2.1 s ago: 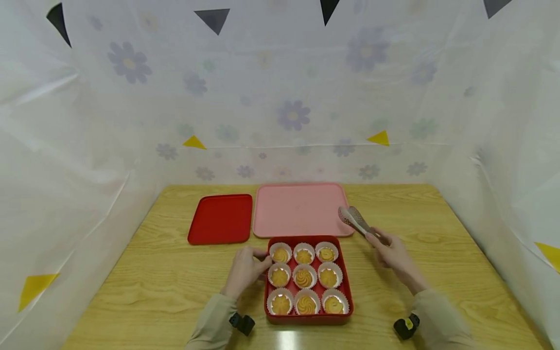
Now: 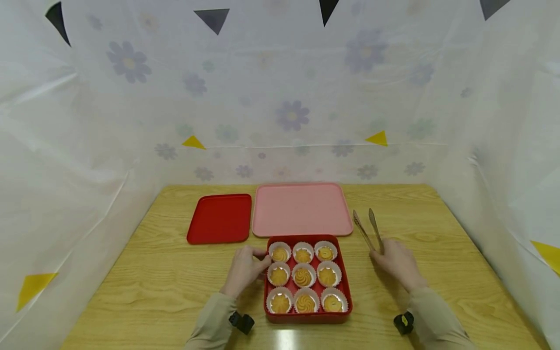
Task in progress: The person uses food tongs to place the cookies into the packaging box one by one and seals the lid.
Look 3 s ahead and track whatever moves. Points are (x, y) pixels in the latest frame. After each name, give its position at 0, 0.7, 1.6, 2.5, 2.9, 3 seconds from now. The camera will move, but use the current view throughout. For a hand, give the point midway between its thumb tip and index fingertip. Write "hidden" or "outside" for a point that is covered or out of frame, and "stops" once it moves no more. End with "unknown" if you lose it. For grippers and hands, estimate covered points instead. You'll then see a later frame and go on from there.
left hand: (273, 257) (273, 257) (261, 240) (192, 225) (189, 213) unknown
right hand: (379, 255) (379, 256) (373, 243) (353, 236) (351, 236) unknown

